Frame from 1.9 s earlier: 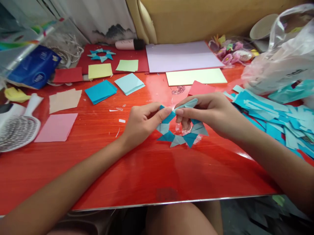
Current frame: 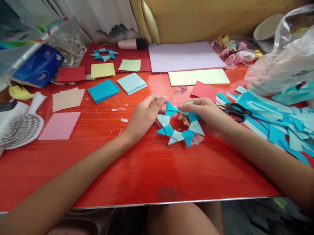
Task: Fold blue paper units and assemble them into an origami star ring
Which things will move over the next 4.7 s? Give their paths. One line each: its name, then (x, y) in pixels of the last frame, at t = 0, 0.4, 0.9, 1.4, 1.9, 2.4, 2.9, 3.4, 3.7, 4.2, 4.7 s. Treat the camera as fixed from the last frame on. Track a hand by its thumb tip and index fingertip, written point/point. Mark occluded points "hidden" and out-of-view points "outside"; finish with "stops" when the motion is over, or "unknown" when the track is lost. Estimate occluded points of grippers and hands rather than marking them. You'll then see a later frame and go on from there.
blue origami star ring: (180, 123) (180, 124) (178, 127) (179, 114) (183, 105) (184, 105) (184, 119) (182, 125) (183, 126) (177, 127) (176, 126)
left hand: (167, 98)/(167, 106) (169, 108)/(172, 106) (172, 109)/(173, 107) (170, 102)/(169, 100) (171, 110)/(176, 103) (170, 110)/(178, 103) (172, 106)/(169, 113) (173, 106)/(168, 117) (174, 108)/(169, 117) (175, 108)/(169, 119) (173, 108)/(170, 112)
right hand: (176, 107)/(180, 117) (180, 106)/(177, 112) (176, 110)/(175, 113) (186, 96)/(180, 101) (197, 108)/(185, 107) (198, 106)/(186, 106) (186, 104)/(183, 111) (180, 109)/(182, 118) (179, 110)/(180, 117) (175, 114)/(177, 123) (175, 112)/(176, 119)

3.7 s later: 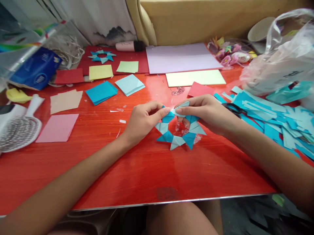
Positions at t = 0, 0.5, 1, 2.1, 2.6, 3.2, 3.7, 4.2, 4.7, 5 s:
blue origami star ring: (180, 126) (174, 127) (174, 126) (175, 119) (172, 121) (170, 122) (161, 75) (173, 93) (175, 100) (175, 102)
left hand: (171, 109)/(166, 118) (172, 109)/(166, 119) (170, 109)/(168, 112) (165, 105)/(162, 115) (166, 105)/(165, 111) (168, 107)/(166, 113) (155, 93)/(152, 93) (163, 98)/(159, 86) (165, 101)/(168, 101) (167, 103)/(169, 102)
right hand: (176, 111)/(177, 118) (171, 115)/(174, 123) (172, 113)/(173, 119) (174, 105)/(175, 108) (172, 106)/(173, 110) (172, 111)/(172, 117) (193, 82)/(180, 93) (184, 95)/(180, 93) (184, 101)/(176, 97) (182, 105)/(174, 102)

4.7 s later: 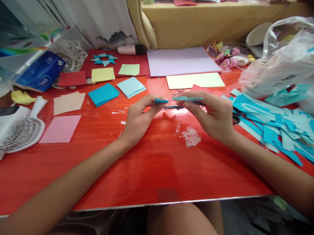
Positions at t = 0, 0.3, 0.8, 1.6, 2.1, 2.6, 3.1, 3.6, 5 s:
blue origami star ring: (176, 102) (176, 105) (175, 105) (175, 106) (177, 108) (175, 113) (175, 112) (175, 113) (172, 123)
left hand: (166, 104)/(169, 103) (167, 105)/(170, 105) (166, 106)/(170, 104) (167, 106)/(170, 106) (167, 104)/(171, 107) (165, 101)/(167, 108) (166, 102)/(167, 108) (166, 102)/(167, 109) (171, 110)/(169, 114)
right hand: (184, 104)/(176, 99) (182, 108)/(174, 105) (185, 108)/(176, 106) (185, 110)/(175, 106) (185, 103)/(178, 108) (183, 103)/(181, 113) (183, 106)/(179, 114) (183, 111)/(174, 110) (176, 109)/(175, 122)

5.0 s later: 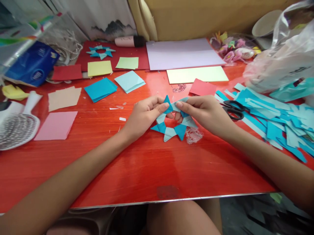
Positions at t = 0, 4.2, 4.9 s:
blue origami star ring: (173, 119) hidden (94, 16)
left hand: (171, 104)/(169, 110) (164, 160)/(174, 142) (100, 23)/(101, 22)
right hand: (177, 104)/(176, 117) (179, 98)/(175, 104) (178, 94)/(174, 102)

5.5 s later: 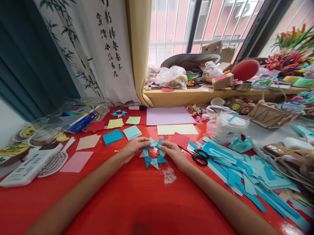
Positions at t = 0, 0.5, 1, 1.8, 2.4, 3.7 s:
blue origami star ring: (154, 153) (151, 158) (150, 153) (151, 144) (122, 116) (113, 115)
left hand: (152, 144)/(152, 145) (152, 147)/(150, 149) (149, 144)/(149, 145) (146, 142)/(146, 144) (118, 116)/(119, 117) outside/(131, 207)
right hand: (158, 146)/(158, 149) (156, 149)/(157, 152) (159, 144)/(157, 144) (164, 140)/(163, 138) (165, 139)/(163, 137) (161, 144)/(158, 146)

